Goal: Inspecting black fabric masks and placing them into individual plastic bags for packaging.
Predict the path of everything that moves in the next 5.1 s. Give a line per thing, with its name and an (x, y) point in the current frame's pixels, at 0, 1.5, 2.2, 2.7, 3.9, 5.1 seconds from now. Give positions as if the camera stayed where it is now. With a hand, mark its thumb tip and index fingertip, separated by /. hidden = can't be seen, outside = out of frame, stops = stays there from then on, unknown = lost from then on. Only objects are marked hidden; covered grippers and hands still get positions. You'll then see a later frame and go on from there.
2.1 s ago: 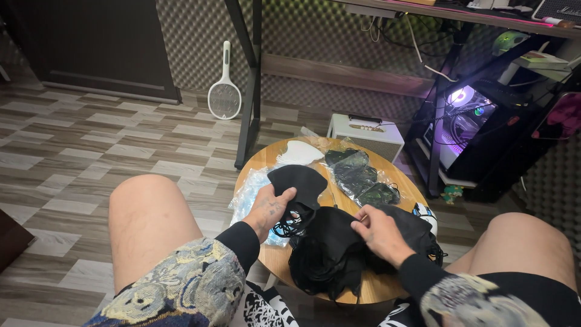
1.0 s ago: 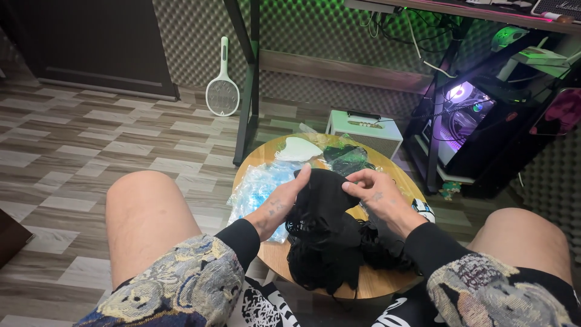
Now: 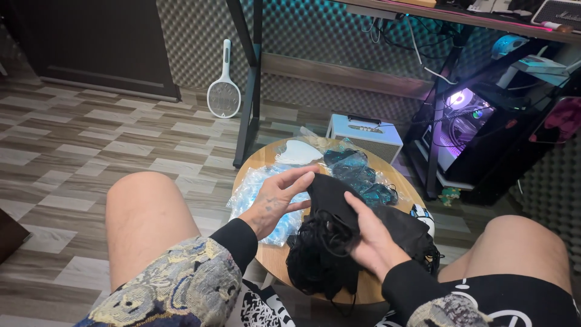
stack of black fabric masks: (332, 207) (388, 221) (376, 219) (373, 223) (409, 186) (362, 195)
clear plastic bag: hidden (275, 199) (333, 181) (338, 185) (342, 218) (348, 195)
left hand: (316, 173)/(320, 165) (265, 205)/(255, 206) (322, 191)/(323, 168) (327, 165)/(330, 151) (351, 195)/(367, 164) (339, 161)/(320, 156)
right hand: (340, 189)/(334, 204) (397, 204)/(389, 213) (384, 194)/(370, 202) (380, 202)/(379, 213) (406, 168)/(396, 178) (387, 194)/(379, 195)

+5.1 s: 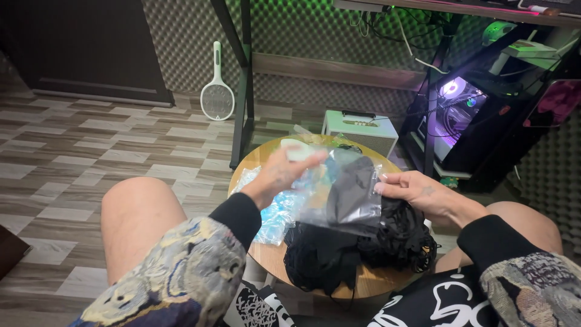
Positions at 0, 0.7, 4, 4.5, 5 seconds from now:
clear plastic bag: (340, 191) (352, 195) hidden hidden hidden
left hand: (327, 157)/(309, 153) (364, 188)/(347, 187) (283, 191)/(287, 188) (282, 195)/(287, 192) (288, 201)/(295, 202)
right hand: (379, 187)/(371, 188) (363, 176)/(357, 185) unknown

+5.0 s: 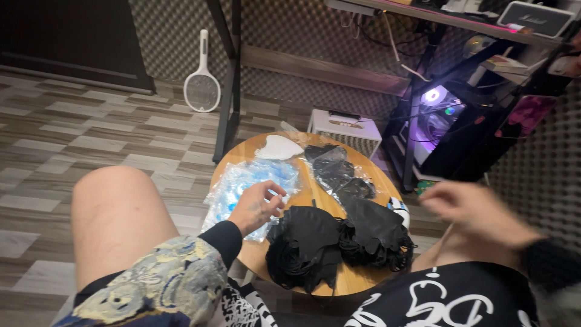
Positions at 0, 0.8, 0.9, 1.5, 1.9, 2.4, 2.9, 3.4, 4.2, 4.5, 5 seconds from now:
stack of black fabric masks: hidden (304, 228) (305, 225) (319, 212) (290, 195) (289, 193) (288, 192) (280, 189) (303, 204) stops
black fabric mask: hidden hidden hidden hidden hidden (308, 227) (308, 228) (329, 230) (308, 206) hidden hidden
left hand: (277, 198)/(284, 199) (279, 204)/(283, 203) (279, 204)/(284, 202) (311, 196)/(295, 188) (288, 184)/(285, 190) (283, 192)/(283, 183) (281, 192)/(282, 183) (274, 186)/(272, 182) (306, 191)/(306, 201) (305, 186)/(306, 196) (310, 201)/(306, 204)
right hand: (434, 205)/(427, 201) (317, 238)/(330, 220) (319, 236)/(332, 219) (334, 206)/(331, 200) (328, 202)/(324, 205) (317, 231)/(325, 217) (320, 235)/(329, 220) (346, 217)/(345, 216) (323, 200)/(323, 193) (321, 195)/(319, 193) (317, 195)/(317, 194)

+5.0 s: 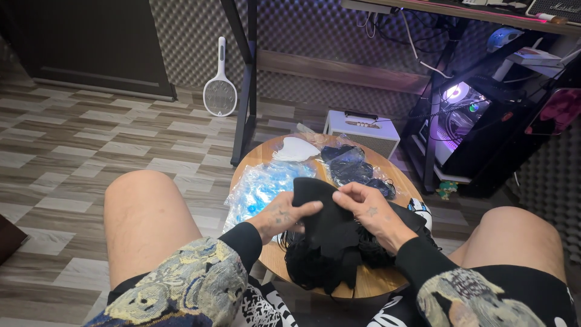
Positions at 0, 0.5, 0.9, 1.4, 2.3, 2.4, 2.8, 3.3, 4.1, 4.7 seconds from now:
stack of black fabric masks: (321, 207) (306, 192) (306, 190) (303, 193) (317, 202) (320, 205) (322, 205) (326, 214) (317, 199) (309, 189)
black fabric mask: hidden (324, 230) (326, 228) (330, 230) (324, 211) hidden hidden hidden hidden hidden
left hand: (327, 202)/(322, 204) (306, 191)/(300, 194) (303, 191)/(300, 192) (299, 192)/(301, 191) (322, 195)/(320, 205) (325, 190)/(323, 201) (322, 179)/(324, 192) (312, 174)/(315, 176) (315, 189)/(314, 198) (303, 187)/(305, 191)
right hand: (333, 196)/(333, 195) (338, 241)/(344, 220) (338, 239)/(347, 221) (345, 229)/(352, 221) (339, 204)/(341, 193) (340, 201)/(344, 192) (339, 197)/(341, 198) (345, 192)/(335, 189) (356, 180)/(344, 189) (337, 238)/(346, 220)

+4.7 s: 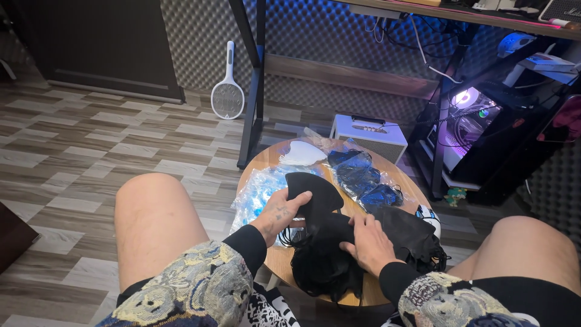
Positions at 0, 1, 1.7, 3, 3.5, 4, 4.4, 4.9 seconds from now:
stack of black fabric masks: (315, 194) (311, 195) (325, 209) (331, 219) (308, 193) (306, 192) (306, 192) (302, 188)
black fabric mask: (330, 234) (339, 236) (328, 212) hidden hidden hidden hidden hidden
left hand: (310, 193)/(311, 196) (306, 191)/(306, 194) (326, 203)/(323, 210) (314, 174)/(320, 181) (308, 191)/(306, 198) (301, 191)/(302, 190) (302, 191)/(302, 189) (305, 187)/(302, 192)
right hand: (343, 244)/(352, 226) (359, 221)/(355, 226) (349, 203)/(348, 201) (349, 196)/(340, 192) (350, 214)/(350, 213) (340, 244)/(349, 225) (345, 238)/(353, 230) (344, 212)/(343, 210)

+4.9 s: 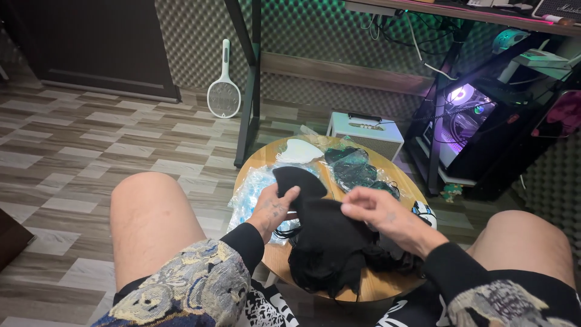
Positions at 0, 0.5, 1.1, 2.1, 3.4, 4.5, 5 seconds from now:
stack of black fabric masks: (300, 185) (320, 201) (325, 202) (323, 203) (309, 192) (321, 206) (327, 208)
black fabric mask: (330, 225) (325, 201) hidden hidden hidden hidden hidden
black fabric mask: hidden hidden hidden hidden (344, 225) (327, 208) hidden
left hand: (302, 184)/(299, 189) (334, 197)/(331, 202) (320, 184)/(324, 193) (325, 197)/(322, 206) (305, 187)/(302, 190) (327, 190)/(327, 203) (319, 189)/(322, 202)
right hand: (341, 209)/(341, 207) (335, 185)/(335, 175) (339, 182)/(333, 180) (347, 183)/(337, 189) (362, 219)/(368, 218) (344, 193)/(347, 190) (347, 185)/(339, 185)

